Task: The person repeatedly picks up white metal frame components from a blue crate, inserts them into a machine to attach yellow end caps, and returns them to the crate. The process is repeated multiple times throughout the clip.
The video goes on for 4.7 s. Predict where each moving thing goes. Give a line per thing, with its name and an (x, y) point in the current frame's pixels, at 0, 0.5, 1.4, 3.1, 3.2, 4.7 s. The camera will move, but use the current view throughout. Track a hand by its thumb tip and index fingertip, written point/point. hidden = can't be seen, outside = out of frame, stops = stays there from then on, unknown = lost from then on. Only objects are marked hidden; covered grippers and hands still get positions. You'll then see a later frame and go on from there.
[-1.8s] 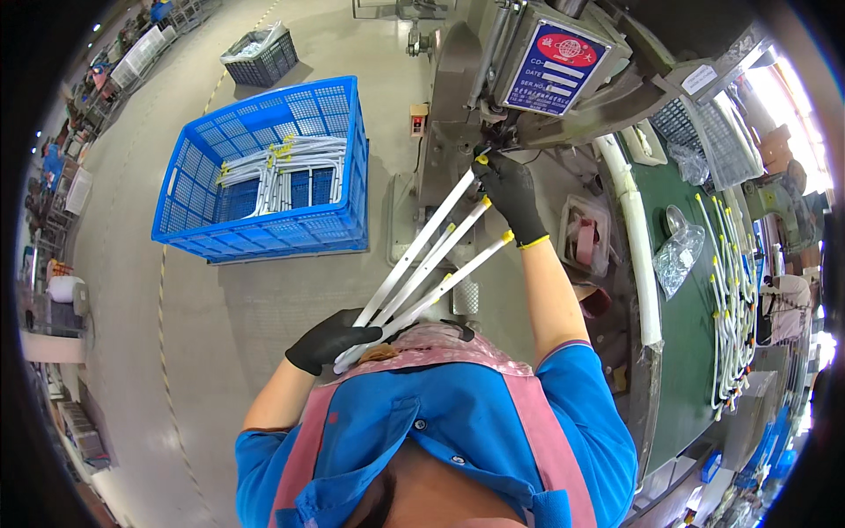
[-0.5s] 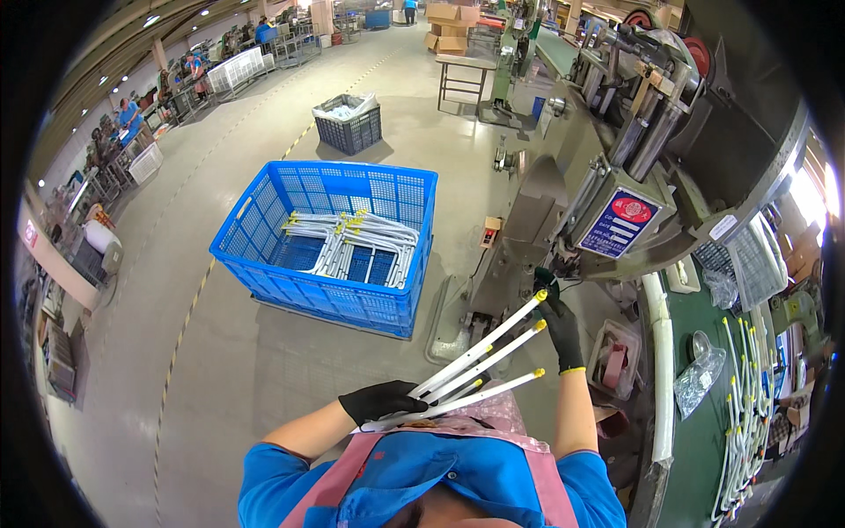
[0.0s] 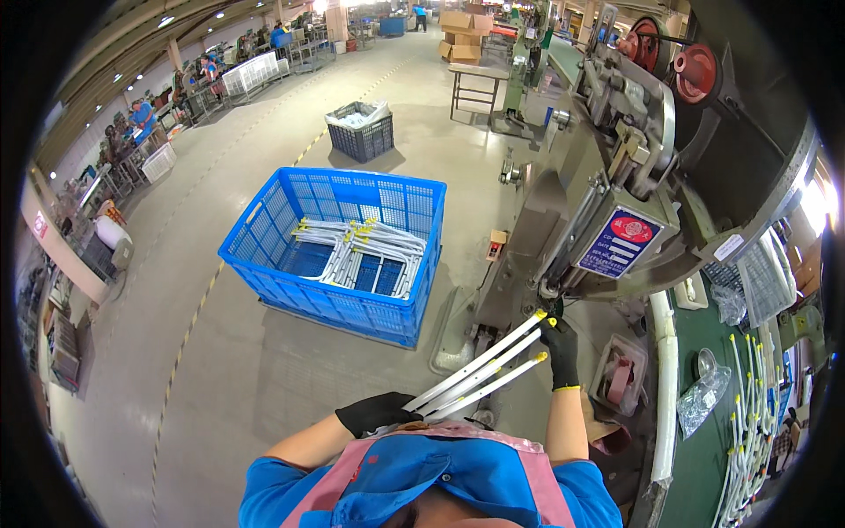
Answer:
bunch of white U-shaped metal frames with yellow caps: (473, 378) (465, 366) (466, 373) (450, 389) (451, 389) (454, 377)
left hand: (419, 422)/(429, 414) (417, 411)/(427, 404) (412, 422)/(421, 411) (410, 422)/(414, 415) (410, 423)/(414, 415) (407, 432)/(411, 421)
right hand: (544, 322)/(543, 319) (543, 300)/(544, 289) (546, 306)/(549, 302) (548, 306)/(552, 302) (548, 308)/(552, 303) (540, 299)/(543, 295)

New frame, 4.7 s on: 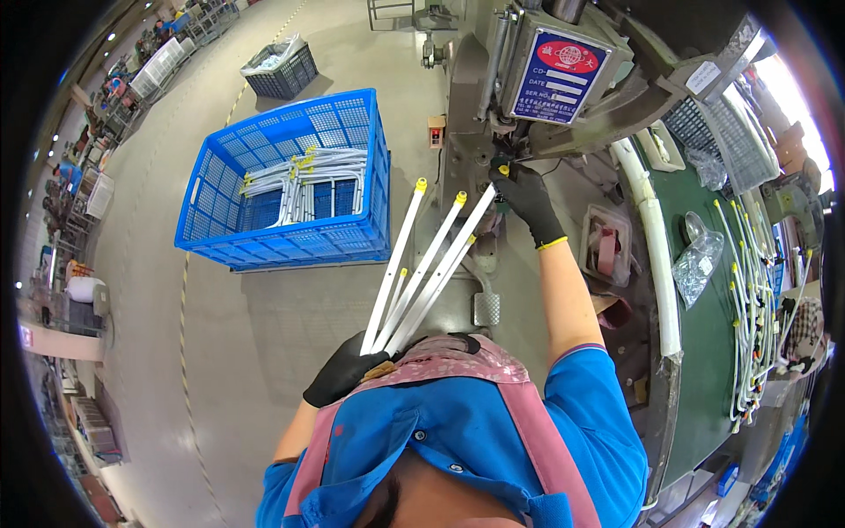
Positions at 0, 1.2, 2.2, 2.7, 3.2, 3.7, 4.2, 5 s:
bunch of white U-shaped metal frames with yellow caps: (420, 280) (413, 274) (413, 276) (415, 277) (385, 399) outside outside outside
left hand: (386, 354)/(389, 340) (378, 353)/(384, 334) (386, 349)/(392, 331) (402, 345)/(406, 318) (400, 414)/(384, 390) outside outside outside
right hand: (493, 173)/(497, 170) (485, 175)/(488, 163) (508, 213)/(496, 219) (494, 239)/(485, 247) (467, 284)/(462, 294) (504, 492)/(508, 502) outside outside

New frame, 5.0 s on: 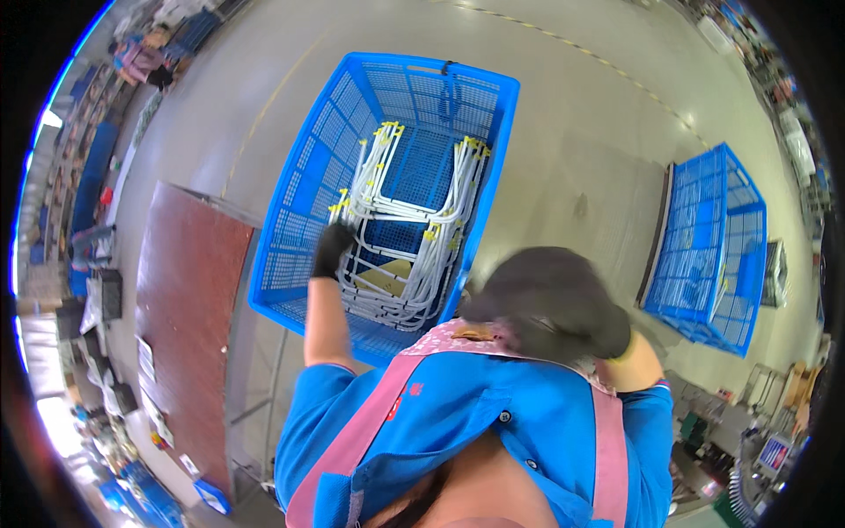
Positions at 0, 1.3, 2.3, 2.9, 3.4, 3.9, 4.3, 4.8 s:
bunch of white U-shaped metal frames with yellow caps: hidden hidden (696, 245) (700, 238) (761, 260) (779, 304) (777, 321) (767, 307)
left hand: (353, 236)/(350, 233) (653, 231)/(648, 230) (687, 251)/(695, 236) (697, 228)/(698, 228) (758, 243)/(755, 244) (781, 278)/(776, 285) (772, 299)/(767, 307) (747, 286)/(747, 286)
right hand: (504, 338)/(478, 311) (742, 318)/(742, 311) (690, 336)/(685, 351) (685, 339)/(678, 361) (676, 336)/(672, 354) (776, 350)/(777, 326) (782, 347)/(785, 330) (785, 328)/(787, 308)

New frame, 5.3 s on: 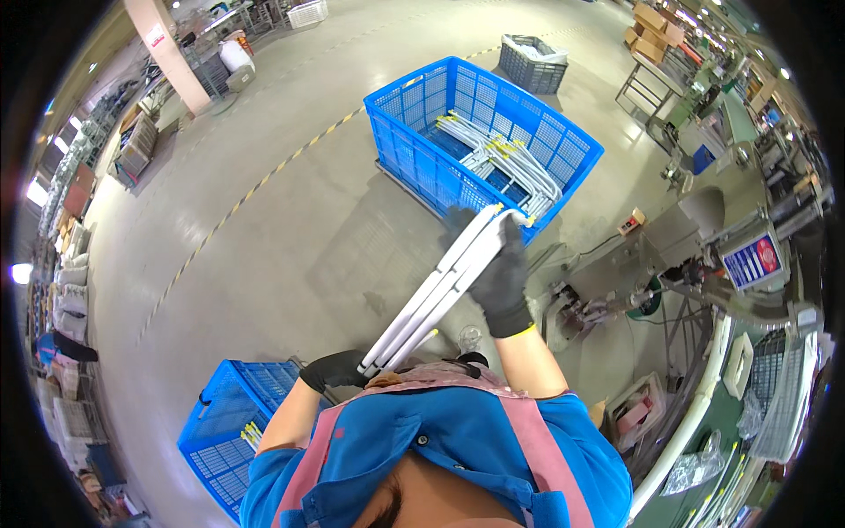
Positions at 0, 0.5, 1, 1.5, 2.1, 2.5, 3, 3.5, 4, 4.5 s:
bunch of white U-shaped metal frames with yellow caps: (433, 293) (478, 317) (568, 359) (595, 345) (586, 331) (586, 325) (575, 329) (569, 337) (576, 340) (576, 341)
left hand: (378, 387)/(389, 367) (463, 372)/(475, 350) (517, 400)/(513, 379) (544, 381)/(540, 365) (535, 354)/(534, 345) (533, 348)/(532, 344) (541, 349)/(539, 351) (533, 349)/(532, 354) (520, 355)/(519, 359) (520, 354)/(512, 358)
right hand: (513, 217)/(473, 208) (444, 381)/(421, 380) (638, 319)/(648, 303) (661, 297)/(664, 284) (654, 291)/(655, 287) (654, 286)/(656, 278) (644, 278)/(639, 283) (642, 278)/(637, 285) (641, 283)/(637, 286) (638, 285)/(633, 285)

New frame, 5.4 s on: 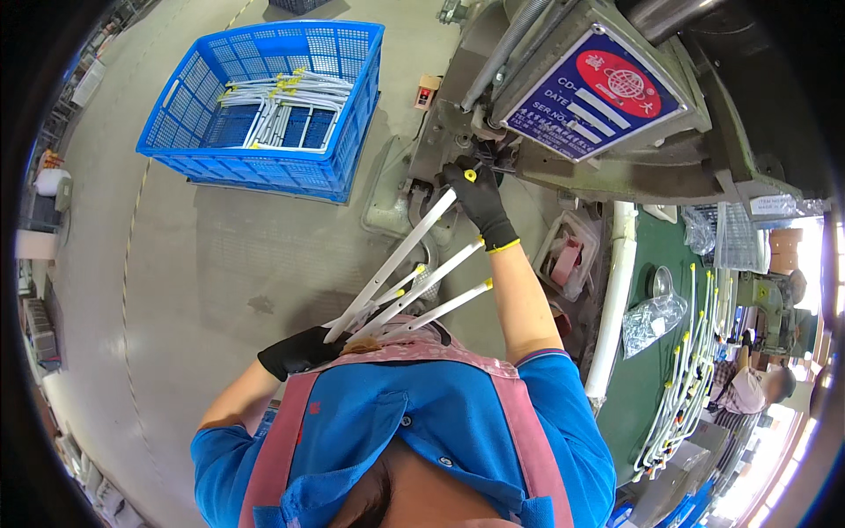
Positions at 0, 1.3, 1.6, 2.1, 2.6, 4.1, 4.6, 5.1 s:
bunch of white U-shaped metal frames with yellow caps: (409, 290) (393, 275) (394, 267) (390, 264) (381, 264) (378, 263) (363, 258) (359, 262)
left hand: (348, 346)/(354, 344) (342, 339)/(353, 325) (341, 336)/(349, 323) (336, 337)/(345, 317) (332, 340)/(341, 321) (321, 347)/(328, 332) (329, 332)/(336, 322) (313, 338)/(325, 329)
right hand: (446, 170)/(447, 176) (478, 194)/(477, 189) (474, 189)/(474, 185) (480, 173)/(485, 159) (473, 163)/(477, 153) (478, 178)/(485, 164) (471, 169)/(480, 152) (467, 165)/(465, 155)

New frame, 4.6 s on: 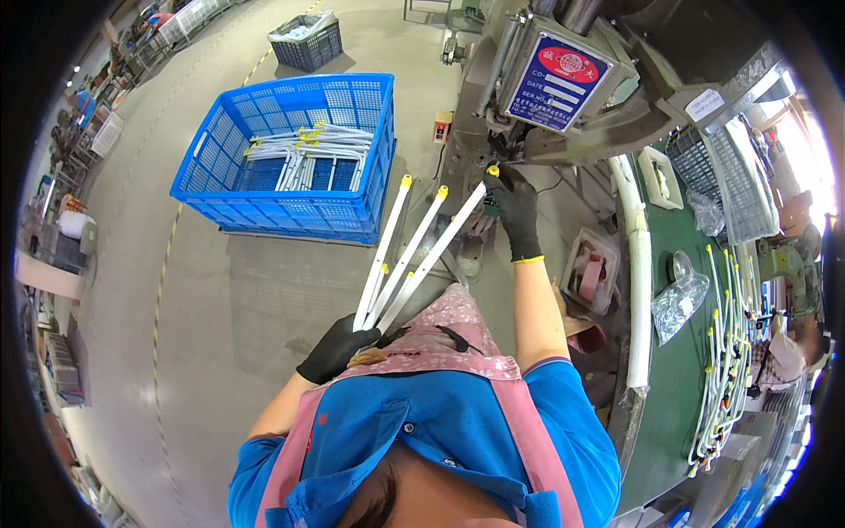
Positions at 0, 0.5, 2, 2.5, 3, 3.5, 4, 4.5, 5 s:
bunch of white U-shaped metal frames with yellow caps: (407, 261) (403, 266) (398, 219) (472, 233) (459, 279) (507, 248) (456, 285) (431, 285) (423, 275)
left hand: (378, 332)/(384, 327) (364, 334)/(375, 330) (395, 257)/(397, 182) (396, 259)/(444, 198) (415, 364)/(428, 337) (472, 317)/(478, 296) (409, 352)/(412, 335) (385, 344)/(391, 331) (375, 332)/(381, 323)
right hand: (490, 177)/(495, 164) (486, 177)/(483, 170) (469, 329)/(438, 326) (568, 234)/(526, 219) (548, 218)/(519, 211) (433, 336)/(417, 329) (523, 210)/(528, 191) (490, 183)/(493, 174) (477, 173)/(485, 146)

